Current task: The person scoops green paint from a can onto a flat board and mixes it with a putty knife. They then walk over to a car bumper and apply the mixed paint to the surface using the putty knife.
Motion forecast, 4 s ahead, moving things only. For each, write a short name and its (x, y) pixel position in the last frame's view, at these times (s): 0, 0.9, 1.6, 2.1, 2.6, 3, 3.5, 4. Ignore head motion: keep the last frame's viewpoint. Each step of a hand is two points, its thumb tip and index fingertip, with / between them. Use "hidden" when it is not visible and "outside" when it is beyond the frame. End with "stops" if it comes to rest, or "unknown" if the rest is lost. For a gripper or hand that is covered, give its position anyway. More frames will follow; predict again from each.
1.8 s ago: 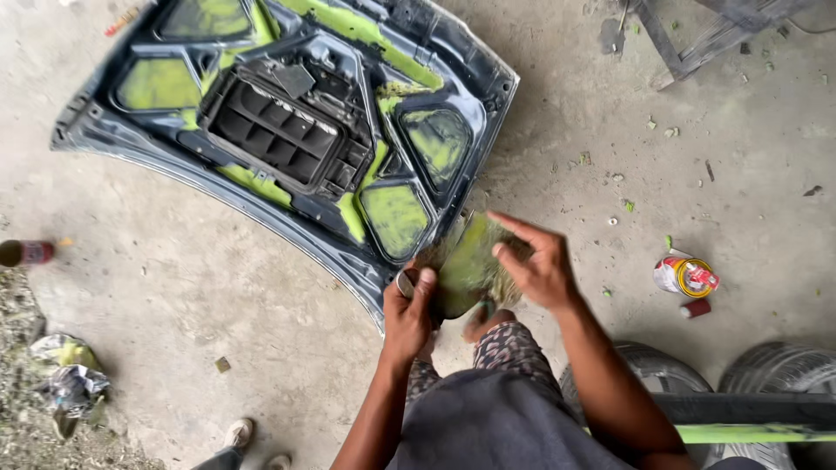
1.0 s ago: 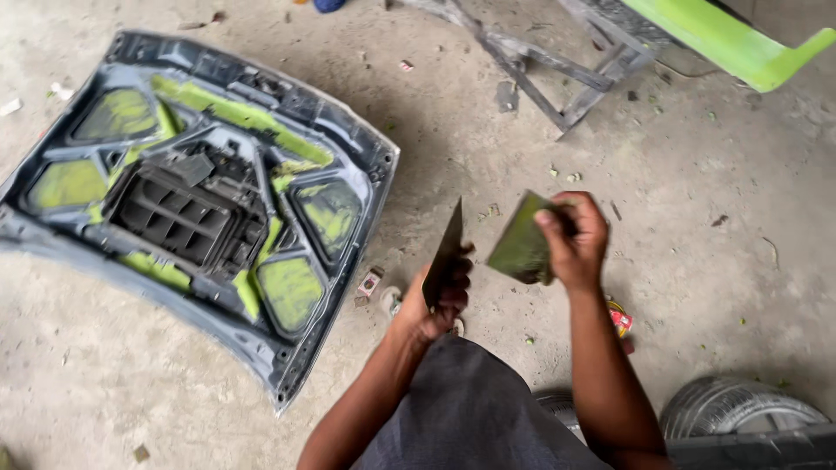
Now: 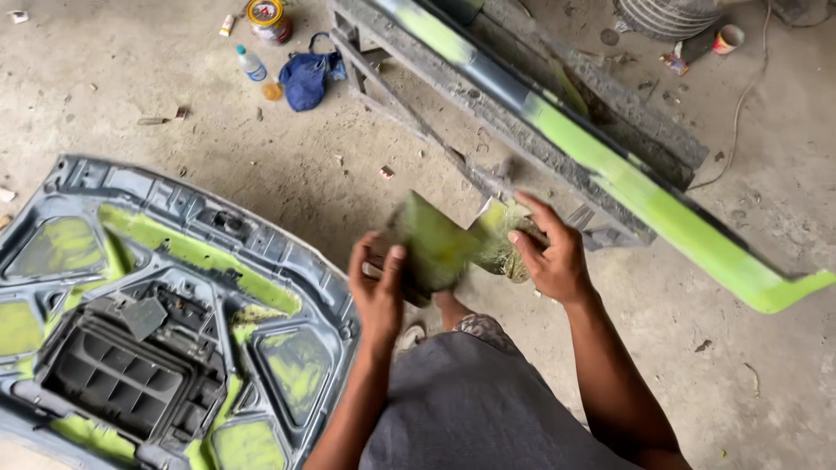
wide green-stained metal mixing board: (428, 244) outside outside outside outside outside outside outside
putty knife with crusted handle: (502, 239) (264, 20) outside outside outside outside outside outside
left hand: (403, 247)/(382, 231) outside outside outside outside outside outside outside
right hand: (515, 235)/(514, 197) outside outside outside outside outside outside outside

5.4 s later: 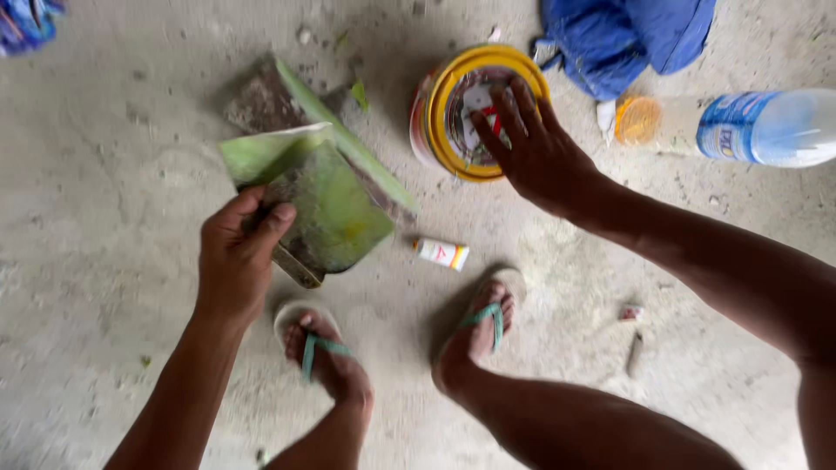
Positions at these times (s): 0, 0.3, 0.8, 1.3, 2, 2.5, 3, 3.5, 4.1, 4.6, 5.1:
wide green-stained metal mixing board: (327, 213) (351, 172) (352, 197) (397, 244) (414, 237) (276, 146) (296, 157) (328, 159) (415, 180) (390, 190) (308, 159)
putty knife with crusted handle: (265, 153) (285, 100) (283, 129) (363, 172) (472, 203) (464, 124) (441, 120) (470, 110) (498, 177) (473, 168) (482, 112)
round yellow-rimmed can lid: (487, 112) (493, 111) (540, 67) (544, 182) (538, 194) stops
left hand: (290, 201)/(293, 199) (311, 161)/(314, 157) (302, 191)/(307, 184) (362, 218)/(368, 214) (375, 219)/(393, 184) (253, 162)/(236, 157) (268, 169)/(252, 154) (301, 170)/(294, 144) (403, 199)/(393, 152) (400, 198)/(397, 159) (295, 179)/(263, 131)
right hand: (510, 145)/(476, 117) (507, 145)/(480, 114) (596, 133)/(597, 137) (559, 224)/(559, 214) (492, 222)/(484, 209) (478, 115)/(455, 104) (451, 130)/(455, 132) (486, 111)/(460, 104) (546, 215)/(529, 218) (518, 206)/(471, 207) (510, 123)/(479, 119)

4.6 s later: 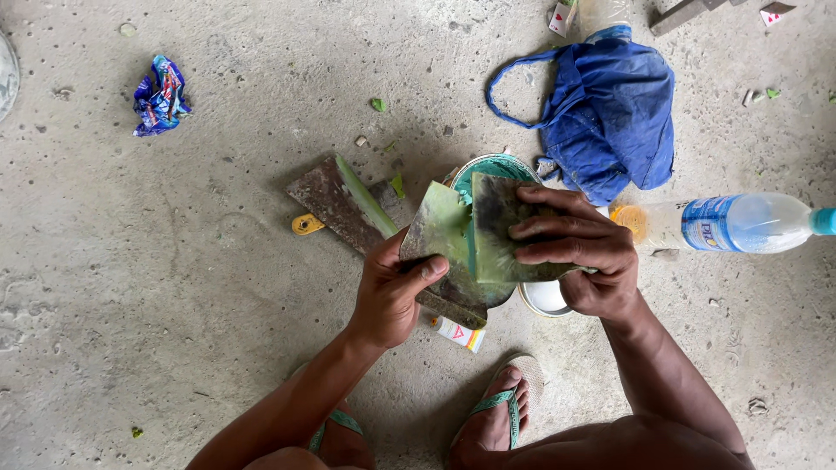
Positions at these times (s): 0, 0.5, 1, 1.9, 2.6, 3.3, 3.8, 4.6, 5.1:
wide green-stained metal mixing board: (444, 251) (385, 220) (384, 224) (447, 242) (434, 244) (421, 243) (424, 226) (440, 246) (380, 215)
putty knife with crusted handle: (516, 231) (512, 202) (477, 219) (526, 226) (553, 217) (537, 239) (501, 211) (513, 221) (480, 221)
left hand: (452, 257)/(451, 227) (373, 234)/(357, 196) (370, 239)/(356, 215) (439, 256)/(436, 227) (406, 266)/(403, 243) (393, 261)/(386, 229) (419, 252)/(398, 208) (427, 262)/(427, 236) (365, 241)/(352, 218)
right hand: (553, 262)/(516, 261) (535, 212)/(510, 206) (484, 228)/(487, 231) (563, 253)/(543, 254) (577, 234)/(577, 221) (548, 233)/(539, 234) (512, 212)/(511, 227) (548, 243)/(518, 240) (480, 215)/(473, 219)

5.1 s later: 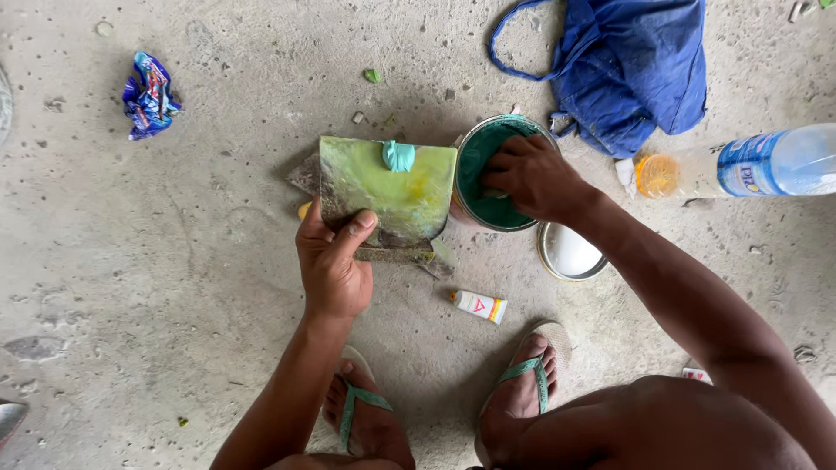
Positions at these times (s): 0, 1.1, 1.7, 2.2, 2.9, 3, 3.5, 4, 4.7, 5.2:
wide green-stained metal mixing board: (385, 196) (448, 213) (452, 228) (422, 210) (430, 219) (433, 219) (443, 224) (429, 221) (439, 231) (398, 233)
putty knife with crusted handle: (494, 189) (528, 196) (520, 161) (569, 172) (570, 170) (569, 186) (568, 169) (547, 202) (575, 193) (564, 170)
left hand: (373, 225)/(356, 202) (438, 235)/(428, 215) (434, 242)/(429, 217) (394, 239)/(383, 214) (406, 239)/(398, 209) (410, 240)/(400, 206) (412, 246)/(407, 212) (406, 239)/(394, 199) (411, 248)/(403, 212) (383, 242)/(372, 197)
right hand: (493, 182)/(485, 188) (576, 225)/(550, 211) (568, 188)/(522, 186) (578, 192)/(577, 167) (586, 195)/(585, 163) (580, 212)/(578, 175) (578, 203)/(583, 167) (540, 222)/(543, 195) (584, 225)/(588, 198) (584, 192)/(578, 151)

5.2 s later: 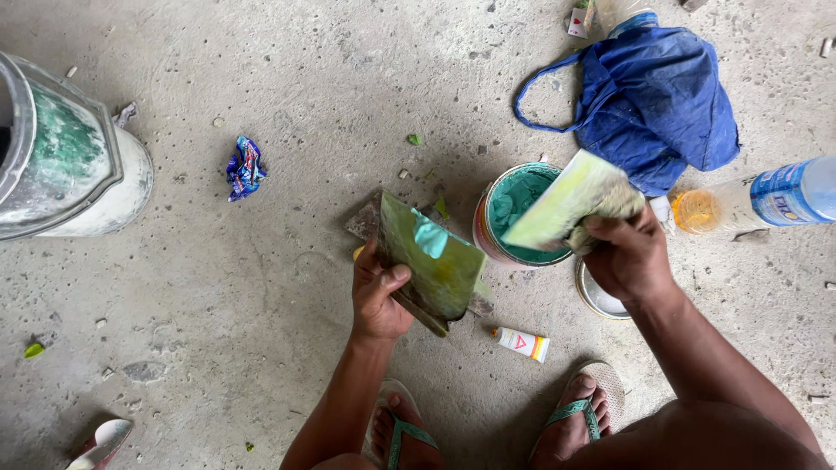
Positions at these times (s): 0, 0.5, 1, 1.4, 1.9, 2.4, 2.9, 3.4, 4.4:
wide green-stained metal mixing board: (428, 261) (485, 263) (389, 234) (401, 235) (417, 242) (461, 249) (452, 252) (449, 250) (467, 263)
putty knife with crusted handle: (572, 205) (552, 221) (546, 214) (530, 229) (553, 194) (539, 226) (574, 187) (583, 216) (591, 217)
left hand: (416, 268)/(407, 232) (458, 281)/(461, 246) (375, 257)/(365, 238) (392, 254)/(380, 231) (399, 262)/(392, 236) (453, 262)/(451, 233) (430, 278)/(421, 251) (427, 273)/(413, 245) (437, 284)/(422, 251)
right hand: (593, 223)/(583, 188) (561, 205)/(562, 175) (562, 214)/(550, 205) (525, 225)/(535, 231) (569, 193)/(546, 192) (580, 258)/(543, 237) (583, 198)/(559, 187) (588, 234)/(575, 212) (602, 230)/(573, 205)

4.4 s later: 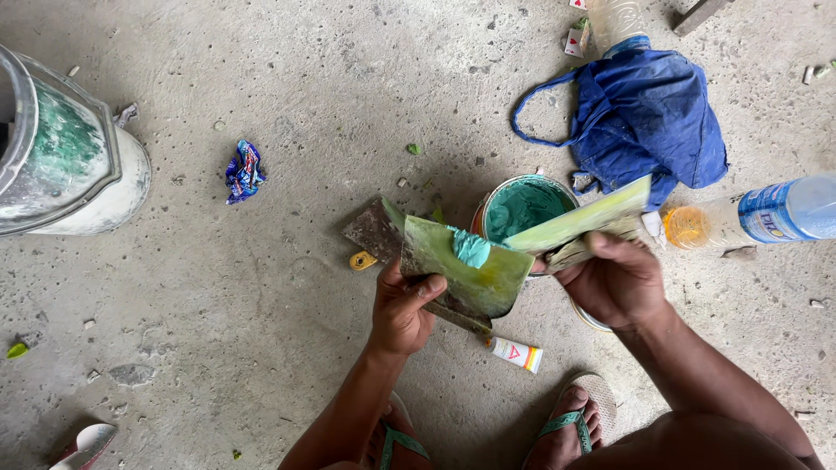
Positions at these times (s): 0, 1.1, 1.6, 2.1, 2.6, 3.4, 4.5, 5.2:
wide green-stained metal mixing board: (464, 269) (452, 257) (499, 269) (511, 273) (491, 264) (448, 235) (485, 282) (440, 339)
putty knife with crusted handle: (585, 225) (588, 244) (611, 200) (596, 217) (605, 228) (558, 236) (536, 234) (495, 236)
left hand: (434, 289)/(419, 256) (422, 278)/(410, 247) (469, 286)/(464, 248) (481, 293)/(492, 255) (461, 281)/(470, 237) (431, 253)/(420, 215) (476, 296)/(482, 261) (444, 304)/(452, 323)
right hand: (595, 238)/(568, 213) (588, 255)/(580, 244) (609, 222)/(600, 193) (603, 221)/(563, 203) (600, 218)/(556, 196) (578, 230)/(568, 186) (544, 243)/(555, 220) (499, 237)/(513, 197)

